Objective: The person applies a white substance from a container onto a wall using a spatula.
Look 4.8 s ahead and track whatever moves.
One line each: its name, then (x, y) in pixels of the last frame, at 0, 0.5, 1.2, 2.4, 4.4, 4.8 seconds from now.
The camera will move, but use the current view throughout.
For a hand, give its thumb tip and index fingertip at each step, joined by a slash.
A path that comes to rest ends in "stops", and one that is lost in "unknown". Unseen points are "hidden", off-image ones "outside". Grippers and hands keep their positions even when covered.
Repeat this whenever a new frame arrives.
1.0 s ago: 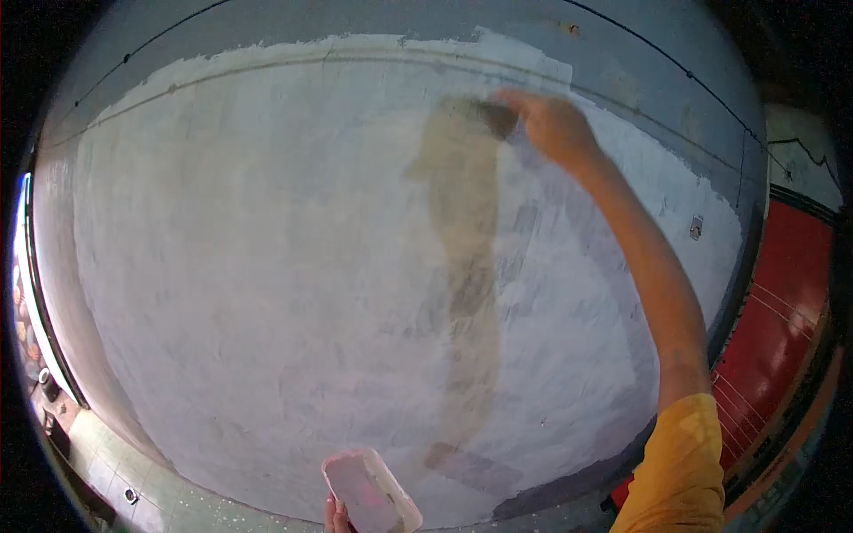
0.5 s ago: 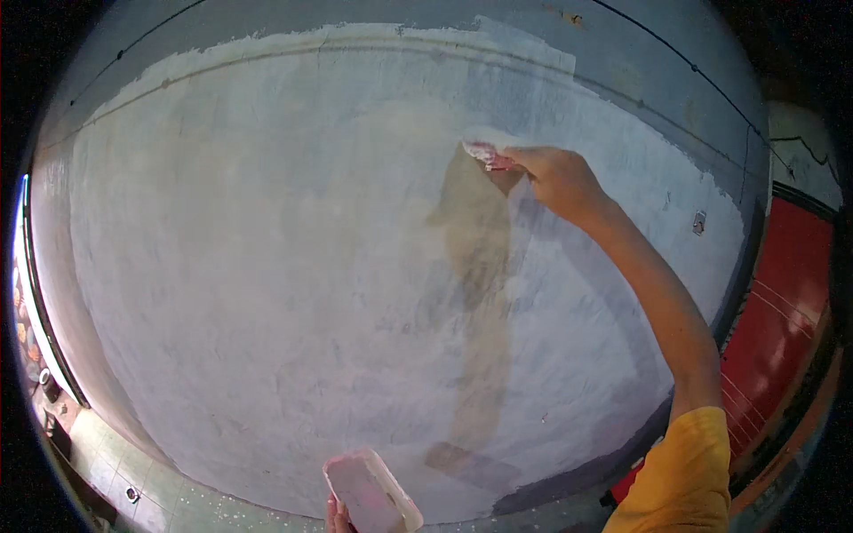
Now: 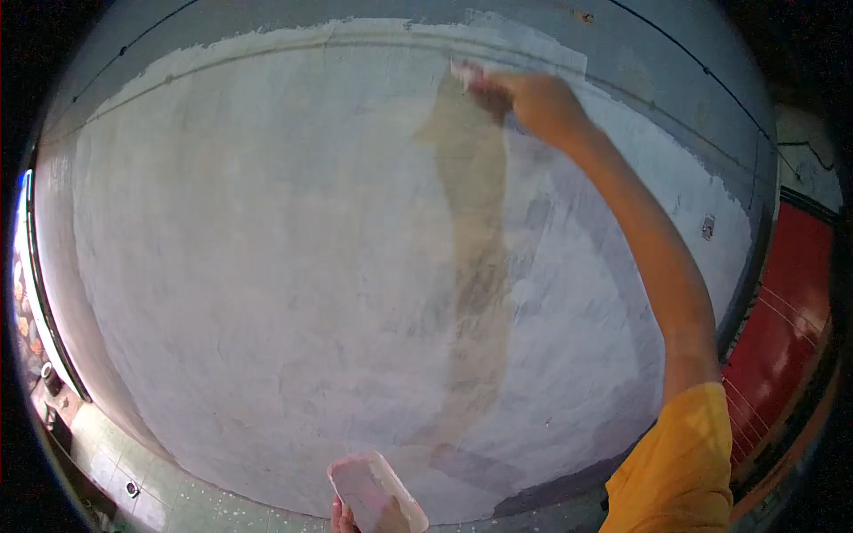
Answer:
red plastic spatula: (471, 77) (524, 46) (473, 66) (438, 373) (468, 509) (483, 507)
pink rectangular plastic container: (377, 497) (376, 494) (375, 496) (382, 508) (438, 530) (443, 531)
left hand: (341, 505)/(347, 496) (343, 505)/(350, 495) (350, 510)/(345, 497) (351, 514)/(344, 492) (406, 532)/(401, 521) outside/(400, 520)
right hand: (505, 89)/(485, 78) (547, 58)/(530, 46) (513, 85)/(491, 69) (447, 366)/(440, 369) outside/(459, 510) (476, 518)/(475, 514)

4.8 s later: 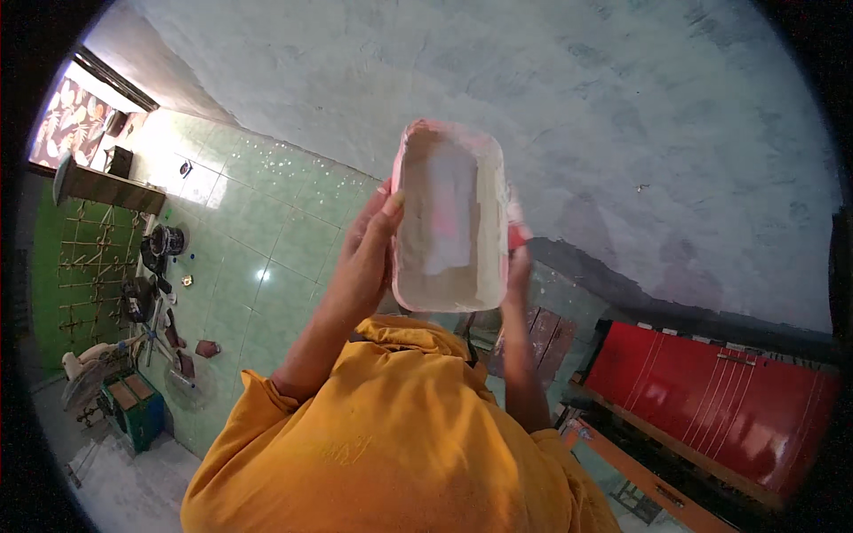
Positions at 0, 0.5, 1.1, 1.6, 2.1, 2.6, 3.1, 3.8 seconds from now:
red plastic spatula: (514, 224) (550, 197) (517, 227) (552, 200) (502, 226) (425, 263) (779, 107) hidden
pink rectangular plastic container: (449, 217) (425, 219) (430, 196) (432, 215) (412, 221) (391, 222) (429, 173) (468, 169)
left hand: (391, 197)/(405, 179) (402, 169)/(405, 149) (393, 161)/(398, 141) (404, 176)/(401, 151) (424, 172)/(418, 169) (384, 181)/(393, 188) (394, 138)/(425, 143) (432, 139)/(451, 148)
right hand: (500, 233)/(502, 228) (572, 193)/(581, 178) (537, 222)/(538, 215) (575, 196)/(583, 185) (503, 212)/(501, 194) (435, 248)/(425, 240) (785, 138)/(785, 127) unknown

